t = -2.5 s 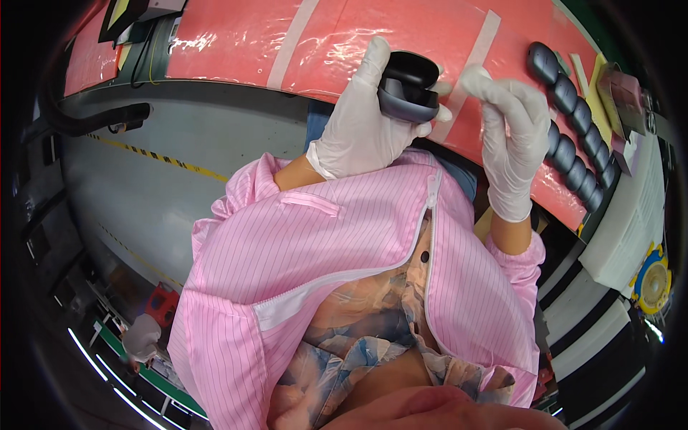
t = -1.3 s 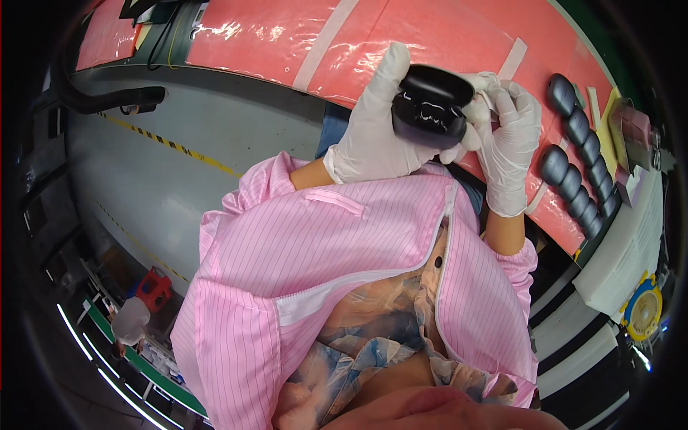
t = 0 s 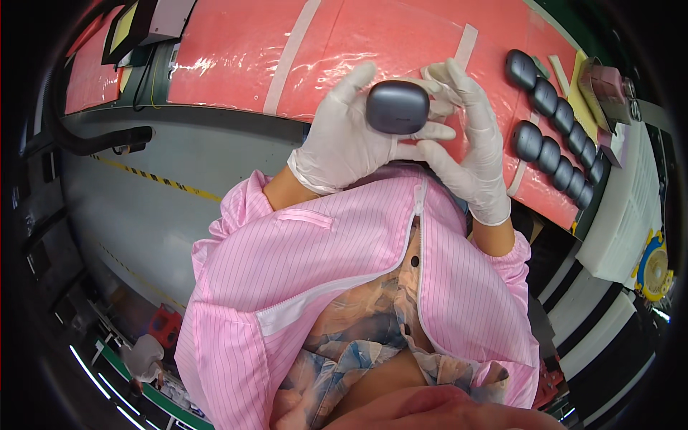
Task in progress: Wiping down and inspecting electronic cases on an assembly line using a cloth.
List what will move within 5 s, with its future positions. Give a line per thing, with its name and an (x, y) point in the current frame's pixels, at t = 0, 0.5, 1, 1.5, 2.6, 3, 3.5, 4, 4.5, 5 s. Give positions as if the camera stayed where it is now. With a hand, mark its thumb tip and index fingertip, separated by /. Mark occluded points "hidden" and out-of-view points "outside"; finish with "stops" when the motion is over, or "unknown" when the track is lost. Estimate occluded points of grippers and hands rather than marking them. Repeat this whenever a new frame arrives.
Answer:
dark grey earbud case: (398, 106) (440, 137) (472, 150) (618, 208) (621, 216) stops
dark grey earbud case: (527, 141) (527, 141) (504, 135) (629, 211) hidden hidden (625, 223) stops
dark grey earbud case: (521, 70) (521, 70) (502, 73) (516, 85) (458, 93) (466, 121) (524, 148) (566, 193) (569, 234) (605, 220)
dark grey earbud case: (544, 97) (544, 97) (544, 97) (540, 97) (492, 72) (500, 94) (560, 136) (590, 189) (585, 224) (616, 206)
dark grey earbud case: (562, 116) (562, 116) (562, 116) (562, 116) (562, 116) (552, 109) (642, 246) hidden hidden hidden
dark grey earbud case: (547, 155) (547, 155) (547, 155) (547, 155) (541, 134) (534, 121) (636, 235) hidden hidden hidden
left hand: (391, 85)/(438, 84) (459, 160)/(482, 75) (492, 69)/(527, 66) (510, 95)/(525, 87) (445, 107)/(479, 91) (459, 151)/(488, 118) (512, 164)/(548, 149) (561, 196)/(583, 193) (568, 233)/(582, 228) (587, 204)/(609, 169)
right hand: (423, 141)/(445, 69) (453, 153)/(472, 110) (485, 161)/(504, 153) (615, 214)/(623, 210) (526, 150)/(544, 132) (524, 123)/(539, 117) (634, 233)/(638, 237) (636, 228)/(642, 224) (585, 229)/(586, 207) (615, 233)/(614, 213)

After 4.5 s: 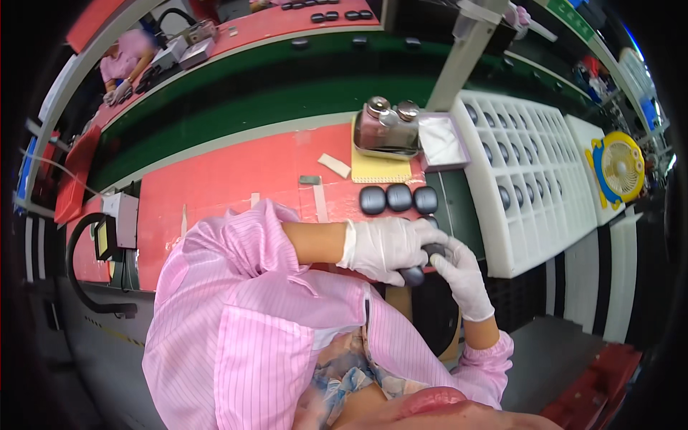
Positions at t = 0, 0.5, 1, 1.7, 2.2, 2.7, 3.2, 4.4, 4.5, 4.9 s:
dark grey earbud case: (412, 275) (469, 223) hidden hidden hidden hidden hidden hidden hidden hidden
dark grey earbud case: (433, 252) (464, 202) (571, 178) hidden hidden hidden hidden hidden hidden hidden
dark grey earbud case: (372, 200) (372, 200) (370, 199) (368, 197) (357, 200) (380, 197) (501, 219) (533, 238) (533, 238) hidden
dark grey earbud case: (374, 238) (374, 238) (374, 238) (350, 226) (341, 213) (365, 219) (477, 238) (518, 246) (518, 246) hidden
dark grey earbud case: (399, 230) (399, 230) (399, 230) (399, 230) (391, 257) (583, 176) hidden hidden hidden hidden
dark grey earbud case: (428, 224) (428, 224) (428, 224) (434, 227) (409, 237) (595, 174) hidden hidden hidden hidden
dark grey earbud case: (399, 197) (399, 197) (399, 197) (399, 197) (399, 197) (399, 197) hidden (404, 213) (419, 214) (524, 212)
dark grey earbud case: (426, 200) (426, 200) (426, 200) (426, 200) (426, 200) (426, 200) hidden hidden hidden (543, 205)
left hand: (403, 277)/(418, 261) (411, 238)/(425, 185) (370, 224)/(397, 200) (336, 235)/(361, 221) (329, 224)/(347, 209) (348, 242)/(376, 216) (467, 237)/(485, 227) (393, 219)/(414, 189) (403, 222)/(426, 191) (381, 219)/(402, 171)
right hand: (434, 256)/(431, 236) (477, 225)/(471, 208) (566, 178)/(569, 177) (418, 238)/(434, 221) (391, 261)/(405, 242) (581, 179)/(591, 173) (593, 177)/(599, 174) (421, 214)/(406, 215) (432, 216)/(415, 215) (519, 213)/(526, 208)

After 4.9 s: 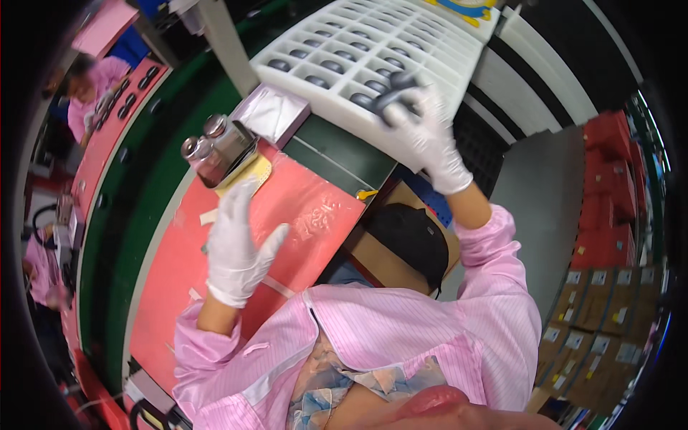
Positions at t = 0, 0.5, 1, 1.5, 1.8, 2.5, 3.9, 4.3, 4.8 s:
white wiping cloth: (222, 328) (222, 328) (220, 331) (187, 299) (190, 310) hidden (202, 306) stops
dark grey earbud case: hidden hidden hidden (83, 246) (112, 181) hidden (185, 349) stops
dark grey earbud case: hidden hidden hidden (98, 202) (98, 202) (125, 140) (155, 321) (166, 315) (163, 312)
left hand: (273, 230)/(248, 183) (175, 344)/(154, 346) (185, 333)/(165, 337) (146, 292)/(133, 279) (122, 181)/(105, 176) (143, 136)/(132, 135) (187, 296)/(178, 282) (195, 301)/(189, 289) (180, 301)/(188, 288)
right hand: (389, 110)/(394, 98) (428, 84)/(428, 74) (226, 334)/(218, 330) (188, 301)/(191, 297) (195, 313)/(195, 309) (198, 316)/(196, 313) (178, 266)/(175, 265) (177, 265)/(176, 268) (175, 241)/(182, 262)

